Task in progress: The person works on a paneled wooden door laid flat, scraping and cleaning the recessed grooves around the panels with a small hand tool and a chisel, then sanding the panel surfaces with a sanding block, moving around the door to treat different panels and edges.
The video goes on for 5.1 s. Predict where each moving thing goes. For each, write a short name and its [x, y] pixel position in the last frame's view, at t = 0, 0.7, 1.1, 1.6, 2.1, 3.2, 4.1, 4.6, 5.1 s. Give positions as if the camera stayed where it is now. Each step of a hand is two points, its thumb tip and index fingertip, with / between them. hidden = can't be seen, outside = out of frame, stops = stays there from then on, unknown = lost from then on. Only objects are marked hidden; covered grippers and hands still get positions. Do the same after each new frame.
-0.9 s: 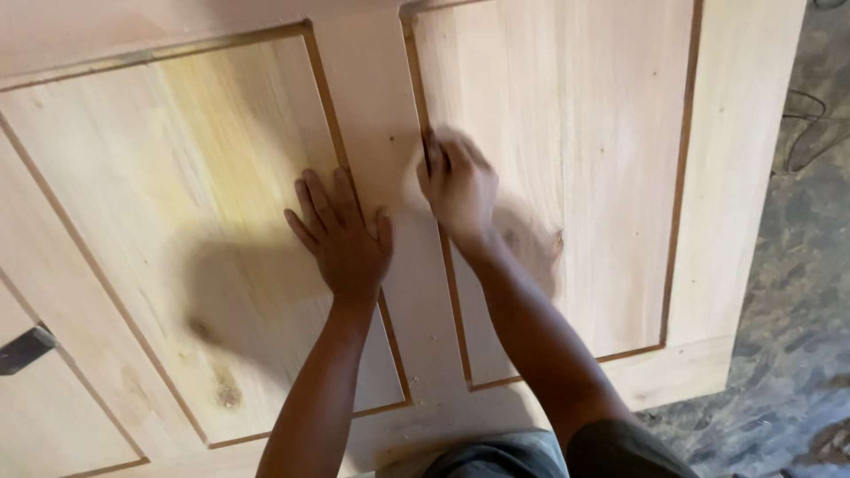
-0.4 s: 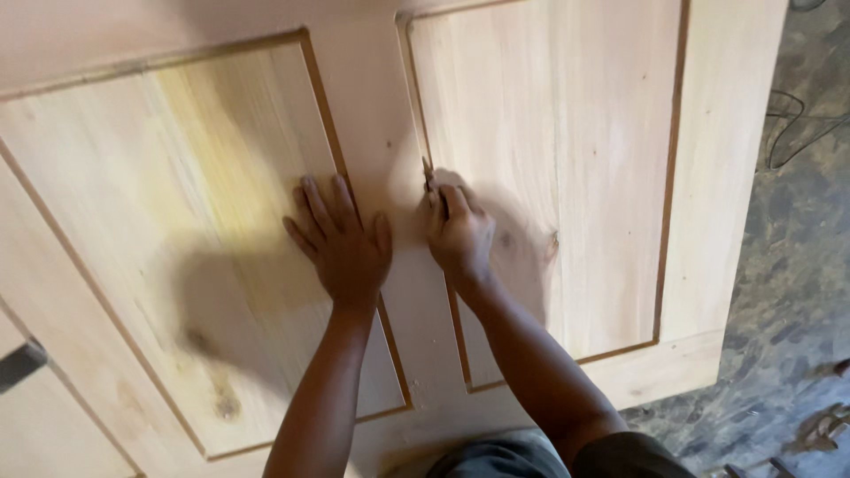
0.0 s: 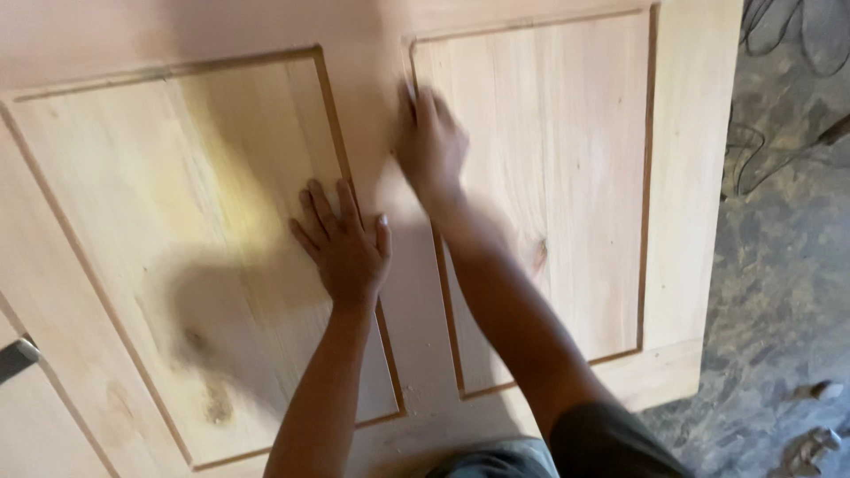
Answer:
small folded brown sandpaper: [410, 101] [425, 144] [430, 147] [432, 134] [449, 279] [438, 213] [636, 304] [629, 179] [637, 226]
left hand: [380, 216]/[337, 180] [387, 215]/[346, 181] [389, 215]/[347, 178] [392, 215]/[351, 178] [388, 210]/[354, 176] [389, 206]/[353, 169] [476, 200]/[440, 169] [485, 218]/[447, 191] [486, 220]/[453, 190]
right hand: [406, 95]/[413, 96] [417, 126]/[426, 133] [422, 125]/[429, 141] [426, 110]/[436, 133] [446, 255]/[448, 270] [435, 221]/[442, 215] [640, 305]/[648, 303] [632, 174]/[641, 169] [641, 198]/[647, 194]

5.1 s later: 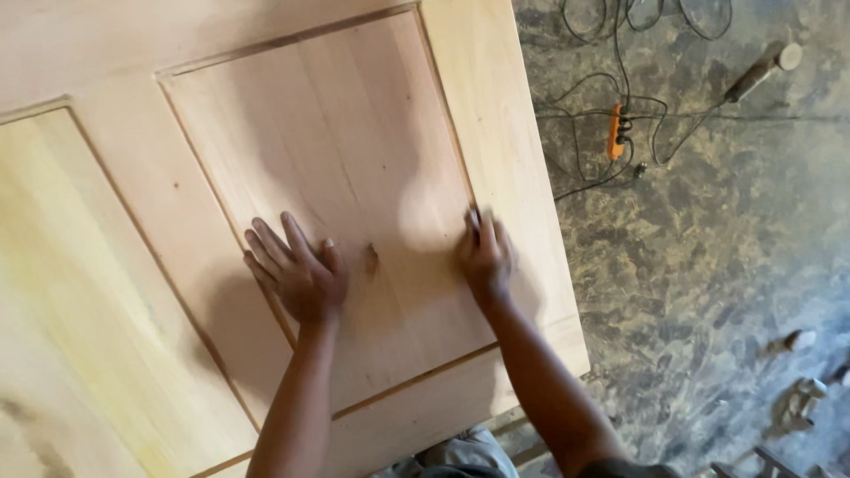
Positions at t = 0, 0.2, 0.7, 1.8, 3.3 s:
small folded brown sandpaper: [473, 220] [446, 133] [454, 150] [462, 201] [470, 424]
left hand: [326, 238]/[282, 215] [325, 241]/[282, 219] [330, 245]/[285, 222] [309, 228]/[267, 206] outside
right hand: [469, 192]/[475, 188] [443, 123]/[450, 125] [450, 141]/[454, 130] [463, 198]/[466, 192] [471, 415]/[480, 406]

